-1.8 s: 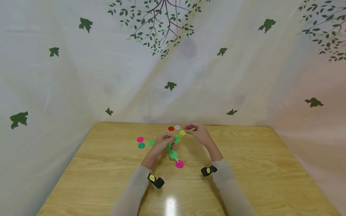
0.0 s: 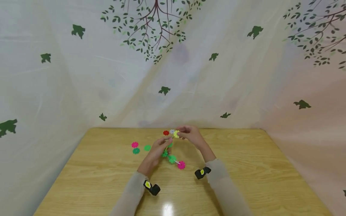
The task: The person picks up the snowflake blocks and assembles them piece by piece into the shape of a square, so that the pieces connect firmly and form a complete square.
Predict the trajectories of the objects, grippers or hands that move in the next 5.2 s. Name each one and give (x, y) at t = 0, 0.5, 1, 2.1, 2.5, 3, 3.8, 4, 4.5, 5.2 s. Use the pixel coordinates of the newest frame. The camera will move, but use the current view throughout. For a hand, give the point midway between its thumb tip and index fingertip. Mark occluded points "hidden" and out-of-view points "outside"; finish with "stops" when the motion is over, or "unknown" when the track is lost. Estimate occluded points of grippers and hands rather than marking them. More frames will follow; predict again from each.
chain of linked snowflake blocks: (167, 155) (167, 155) (167, 155) (168, 159) (170, 160) (171, 160) (170, 159) (169, 160) (170, 160) (173, 161)
yellow snowflake block: (176, 134) (176, 135) (176, 136) (173, 137) stops
yellow snowflake block: hidden hidden hidden (189, 130) (189, 130) (189, 137) (179, 137) (178, 138) stops
right hand: (177, 132) (176, 130) (176, 132) (186, 123) (190, 131) (192, 138) (181, 138) (180, 139) stops

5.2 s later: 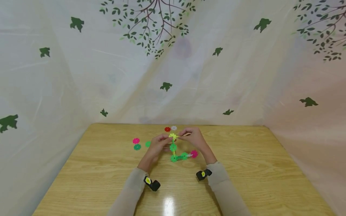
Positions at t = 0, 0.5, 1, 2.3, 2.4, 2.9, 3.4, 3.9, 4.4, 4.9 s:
yellow snowflake block: (173, 136) (174, 137) (170, 139) (167, 137) (167, 136) stops
white snowflake block: (174, 128) (174, 128) (174, 128) (176, 132) stops
right hand: (179, 137) (180, 137) (176, 139) (177, 132) (178, 134) (181, 132) stops

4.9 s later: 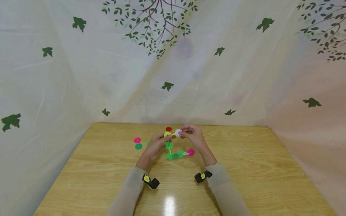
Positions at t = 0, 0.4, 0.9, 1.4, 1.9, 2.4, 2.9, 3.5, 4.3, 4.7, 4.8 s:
chain of linked snowflake blocks: (170, 157) (172, 159) (174, 163) (169, 168) (167, 169) (168, 169) (169, 165) (167, 164) (168, 167) (161, 170) (161, 171)
yellow snowflake block: (167, 134) (168, 136) (165, 140) (161, 144) (161, 144) (161, 144) (163, 140) (162, 140) (162, 142) (158, 144) (158, 144)
white snowflake block: (178, 133) (178, 134) (176, 137) (171, 142) (170, 142) (170, 142) (172, 139) (172, 138) (172, 140) (168, 142) (168, 143)
red snowflake block: (169, 129) (169, 129) (169, 129) (169, 129) (168, 129) (178, 139) (179, 135) (177, 135) (178, 137) (174, 140) (174, 141)
left hand: (173, 136) (175, 137) (175, 138) (172, 143) (171, 143) (172, 143) (174, 138) (173, 138) (173, 140) (169, 143) (169, 144)
right hand: (180, 131) (180, 132) (178, 135) (176, 130) (169, 130) (179, 138) (181, 135) (177, 136) (178, 138) (173, 141) (173, 142)

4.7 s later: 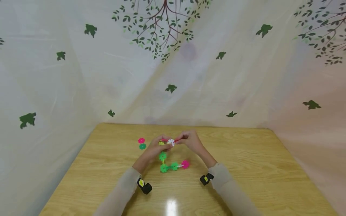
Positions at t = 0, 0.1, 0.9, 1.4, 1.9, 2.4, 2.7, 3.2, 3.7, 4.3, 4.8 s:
chain of linked snowflake blocks: (164, 169) (164, 170) (161, 172) (161, 173) (161, 172) (162, 170) (163, 169) (165, 169) (167, 171) (170, 179) (174, 181)
yellow snowflake block: (162, 143) (161, 144) (156, 147) hidden hidden hidden hidden hidden hidden (158, 160) (157, 166)
white snowflake block: (171, 142) (172, 143) (166, 146) (164, 148) (164, 147) (165, 144) (167, 142) (168, 142) (171, 144) (167, 154) (164, 158)
red snowflake block: (177, 140) (178, 141) (171, 145) (171, 143) (171, 142) (171, 140) (172, 140) (173, 141) (176, 142) (171, 151) hidden
pink snowflake block: (165, 138) (165, 138) (165, 138) (164, 139) (174, 140) (177, 136) (177, 137) (178, 138) (179, 140) (175, 147) (170, 149)
left hand: (172, 143) (172, 144) (166, 148) (166, 145) (167, 144) (169, 141) (170, 140) (173, 141) (175, 143) (171, 150) (168, 152)
right hand: (176, 141) (176, 142) (170, 135) (164, 139) (173, 141) (178, 134) (177, 135) (178, 135) (180, 137) (175, 144) (169, 144)

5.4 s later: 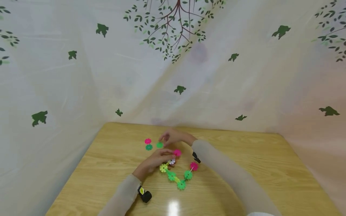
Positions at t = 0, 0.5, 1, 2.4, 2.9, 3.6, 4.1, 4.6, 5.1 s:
chain of linked snowflake blocks: (182, 185) (182, 185) (189, 180) (199, 173) stops
yellow snowflake block: (164, 168) (164, 168) (169, 166) (177, 170) stops
white snowflake block: (172, 161) (172, 161) (174, 158) (178, 158) stops
light green snowflake block: (160, 145) (165, 144) (184, 142) (184, 147) stops
left hand: (175, 155) (176, 155) (177, 152) (178, 149) (178, 150) (178, 149) stops
right hand: (162, 144) (166, 144) (184, 142) (184, 148) stops

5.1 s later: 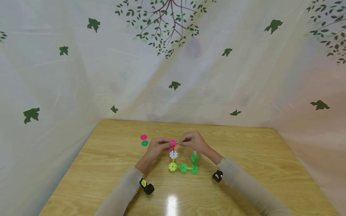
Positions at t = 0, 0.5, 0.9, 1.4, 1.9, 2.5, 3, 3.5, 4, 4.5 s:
yellow snowflake block: (172, 167) (173, 169) (172, 171) (170, 173) (169, 174) (169, 175) (169, 174) (168, 172) stops
yellow snowflake block: (173, 161) (173, 163) (171, 165) (170, 167) (170, 168) (170, 169) (170, 168) (169, 166) stops
white snowflake block: (174, 155) (172, 157) (171, 159) (170, 161) (170, 162) (170, 163) (170, 162) (169, 160) stops
red snowflake block: (174, 149) (172, 151) (171, 153) (170, 156) (170, 157) (170, 158) (170, 156) (169, 154) stops
pink snowflake block: (174, 143) (172, 145) (171, 147) (170, 150) (170, 151) (170, 152) (170, 151) (169, 149) stops
light green snowflake block: (179, 142) (178, 144) (177, 147) (176, 150) (176, 151) (176, 152) (176, 151) (175, 149) stops
pink snowflake block: (144, 137) (144, 137) (144, 137) (144, 137) (144, 137) (145, 138) (169, 139) (176, 141) (179, 142) (182, 145)
left hand: (173, 143) (172, 145) (170, 148) (170, 150) (170, 151) (169, 153) (170, 151) (169, 148) stops
right hand: (179, 144) (178, 146) (175, 149) (167, 137) (152, 134) (147, 139) (169, 140) (177, 142) (180, 140) (181, 143)

